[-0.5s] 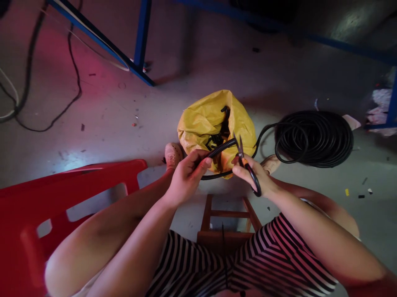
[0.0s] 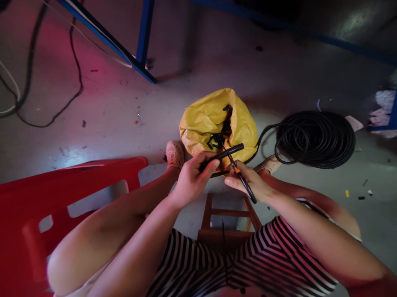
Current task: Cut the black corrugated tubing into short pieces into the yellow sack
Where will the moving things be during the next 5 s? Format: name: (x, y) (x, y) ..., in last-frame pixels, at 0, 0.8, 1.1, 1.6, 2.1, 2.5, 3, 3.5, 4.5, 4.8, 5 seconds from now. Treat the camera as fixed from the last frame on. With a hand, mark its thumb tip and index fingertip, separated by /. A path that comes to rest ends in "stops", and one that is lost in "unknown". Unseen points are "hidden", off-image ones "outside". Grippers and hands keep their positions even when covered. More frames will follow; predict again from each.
black and orange scissors: (239, 173) (239, 173) (239, 176) (236, 173) (235, 173) (233, 172) (231, 171) (230, 171) (250, 157) (239, 172) (235, 175)
black corrugated tubing: (222, 154) (223, 157) (223, 162) (219, 160) (217, 159) (215, 157) (213, 159) (212, 158) (219, 157) stops
left hand: (219, 162)/(218, 161) (221, 163)/(221, 162) (220, 167)/(223, 165) (218, 166)/(220, 164) (216, 163)/(215, 167) (214, 163)/(214, 167) (213, 162)/(210, 170) (213, 161)/(211, 167) (219, 163)/(219, 161) stops
right hand: (222, 180)/(230, 176) (222, 180)/(228, 176) (223, 182)/(230, 179) (223, 179)/(231, 184) (223, 175)/(236, 184) (220, 176)/(235, 183) (219, 176)/(231, 182) (218, 177)/(230, 181) (235, 159)/(241, 163) (223, 178)/(229, 174) (220, 182)/(226, 177)

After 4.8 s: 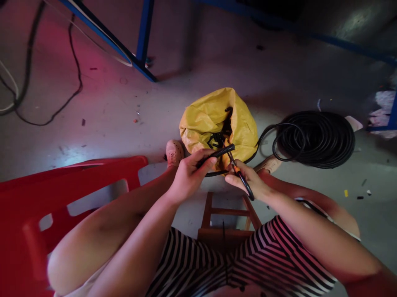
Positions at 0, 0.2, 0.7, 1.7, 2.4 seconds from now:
black corrugated tubing: (216, 153) (218, 156) (219, 157) (223, 162) (221, 168)
left hand: (216, 159)/(218, 157) (218, 160)/(219, 158) (220, 161)/(220, 160) (223, 166)/(225, 163) (222, 170)/(226, 168)
right hand: (223, 178)/(229, 174) (220, 181)/(226, 177) (220, 182)/(225, 177) (220, 182)/(227, 177) (221, 175)/(235, 181)

